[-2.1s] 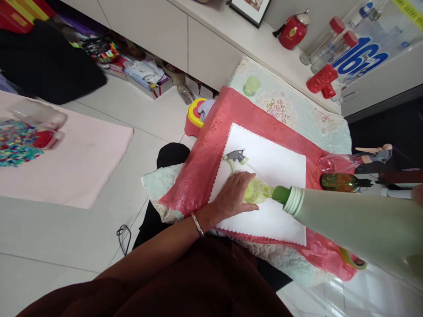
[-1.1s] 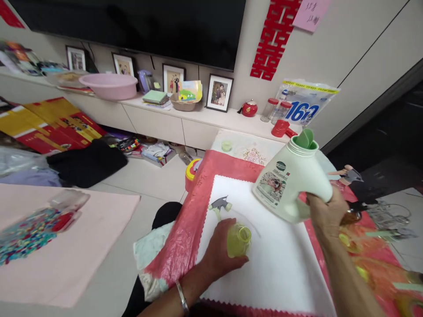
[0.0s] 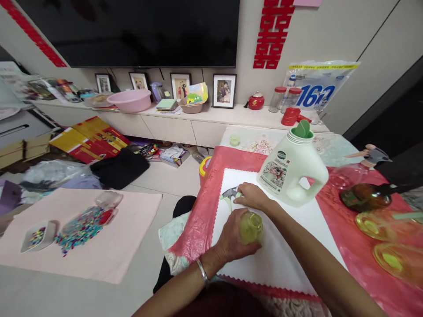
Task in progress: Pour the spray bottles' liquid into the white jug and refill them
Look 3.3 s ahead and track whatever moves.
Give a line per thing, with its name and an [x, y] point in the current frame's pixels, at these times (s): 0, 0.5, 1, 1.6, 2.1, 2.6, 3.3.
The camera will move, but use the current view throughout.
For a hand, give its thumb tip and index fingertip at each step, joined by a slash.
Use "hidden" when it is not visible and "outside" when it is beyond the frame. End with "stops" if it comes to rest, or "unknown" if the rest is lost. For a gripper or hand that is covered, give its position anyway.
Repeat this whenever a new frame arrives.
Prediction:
grey and pale green trigger spray head: [231, 194] [293, 172] [301, 188] [269, 218] [276, 212] [268, 217] [263, 222]
right hand: [234, 197]/[239, 194] [289, 176]/[285, 169] [288, 196]/[290, 184] [262, 221]/[259, 205] [269, 217]/[265, 204] [262, 222]/[257, 212] [260, 225]/[254, 216]

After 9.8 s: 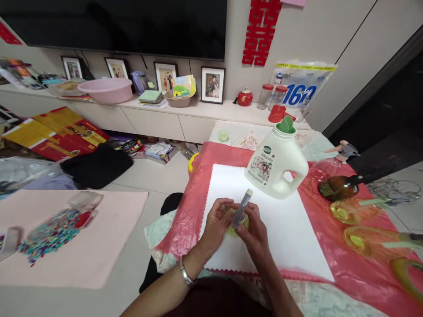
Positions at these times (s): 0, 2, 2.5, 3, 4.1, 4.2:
small yellow translucent spray bottle: [234, 223] [326, 224] stops
grey and pale green trigger spray head: [241, 210] [356, 213] stops
left hand: [235, 211]/[233, 204] [244, 231]/[250, 216] [243, 232]/[251, 218] [243, 231]/[252, 220] [234, 230]/[242, 218] [233, 227]/[242, 208]
right hand: [238, 222]/[237, 207] [316, 223]/[337, 213] [319, 225]/[344, 220] [323, 228]/[347, 229] [267, 227]/[265, 219] [263, 225]/[261, 215]

